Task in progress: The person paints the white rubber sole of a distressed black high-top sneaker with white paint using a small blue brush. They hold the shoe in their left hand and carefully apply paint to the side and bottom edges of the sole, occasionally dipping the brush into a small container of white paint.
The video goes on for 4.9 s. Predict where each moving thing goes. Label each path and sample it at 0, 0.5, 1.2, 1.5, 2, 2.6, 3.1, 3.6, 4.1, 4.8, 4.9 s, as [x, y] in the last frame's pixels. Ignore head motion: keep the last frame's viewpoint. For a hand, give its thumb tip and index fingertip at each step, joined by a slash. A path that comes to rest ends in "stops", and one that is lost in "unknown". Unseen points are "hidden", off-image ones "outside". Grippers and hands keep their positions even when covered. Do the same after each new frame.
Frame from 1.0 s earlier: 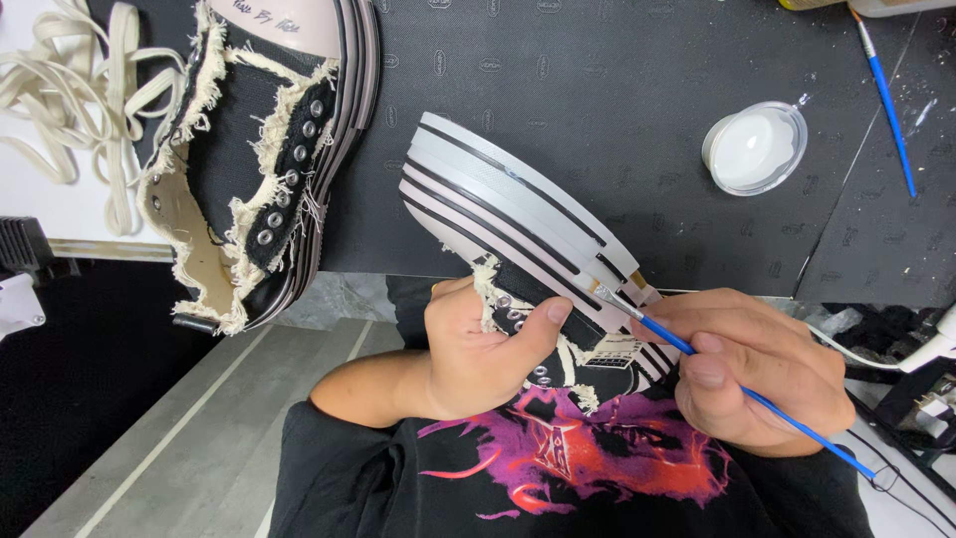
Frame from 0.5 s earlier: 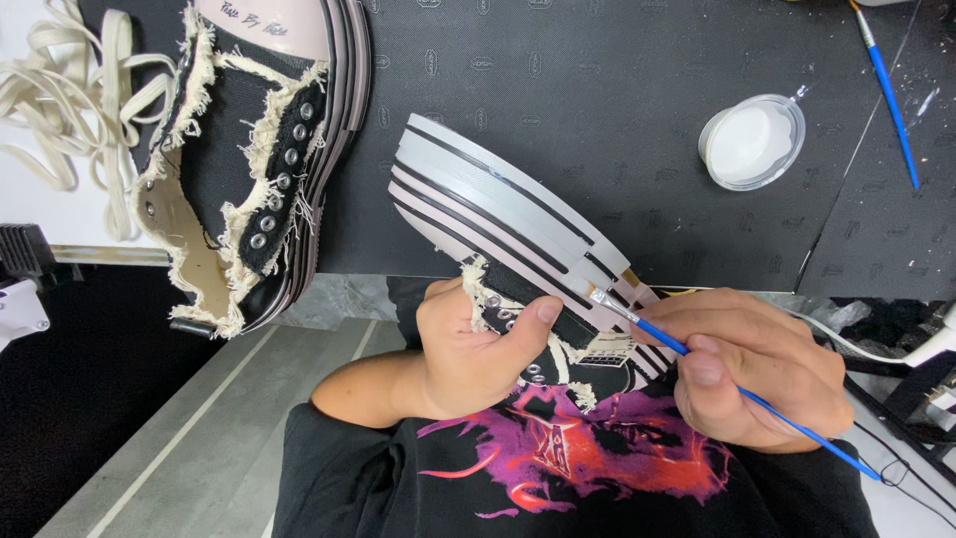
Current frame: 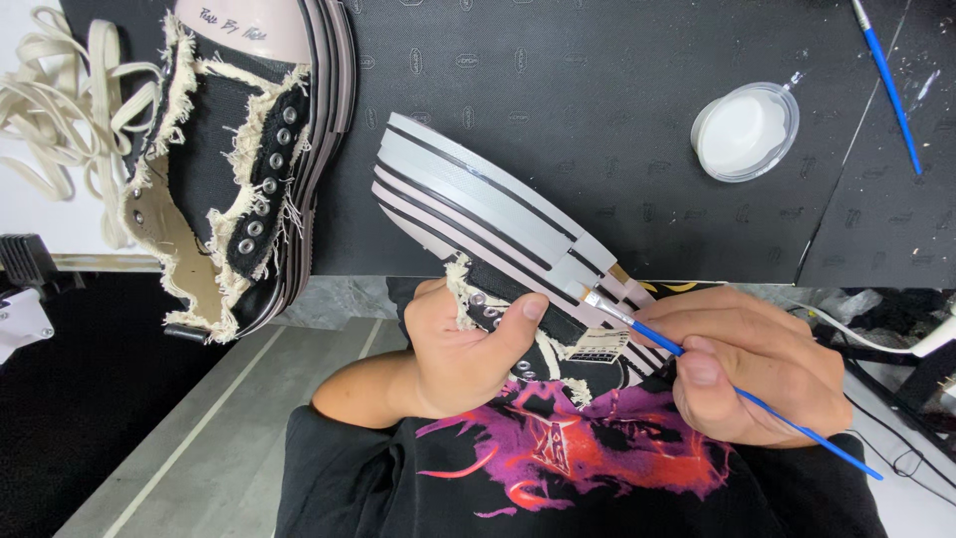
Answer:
black sneaker with partly white-painted sole: [521, 266] [521, 263] [515, 258] [512, 260] [513, 260] [510, 257] [514, 258] [520, 257] [529, 216] [534, 203] [535, 201]
blue flat-tipped paintbrush: [729, 383] [739, 385] [705, 374] [695, 373] [712, 381] [718, 384] [720, 384] [751, 390] [879, 283] [888, 192] [894, 178]
left hand: [535, 296]/[538, 289] [533, 293]/[533, 286] [529, 285]/[532, 273] [530, 289]/[531, 276] [527, 289]/[529, 275] [525, 285]/[528, 276] [529, 285]/[532, 276] [529, 281]/[530, 273] [509, 219]/[522, 196] [508, 196]/[522, 160] [507, 194]/[518, 153]
right hand: [694, 348]/[701, 336] [708, 352]/[716, 344] [668, 348]/[690, 329] [658, 349]/[685, 333] [670, 346]/[694, 338] [681, 353]/[702, 344] [679, 356]/[705, 342] [726, 362]/[739, 346] [851, 278]/[878, 259] [895, 161]/[899, 161] [890, 153]/[901, 150]

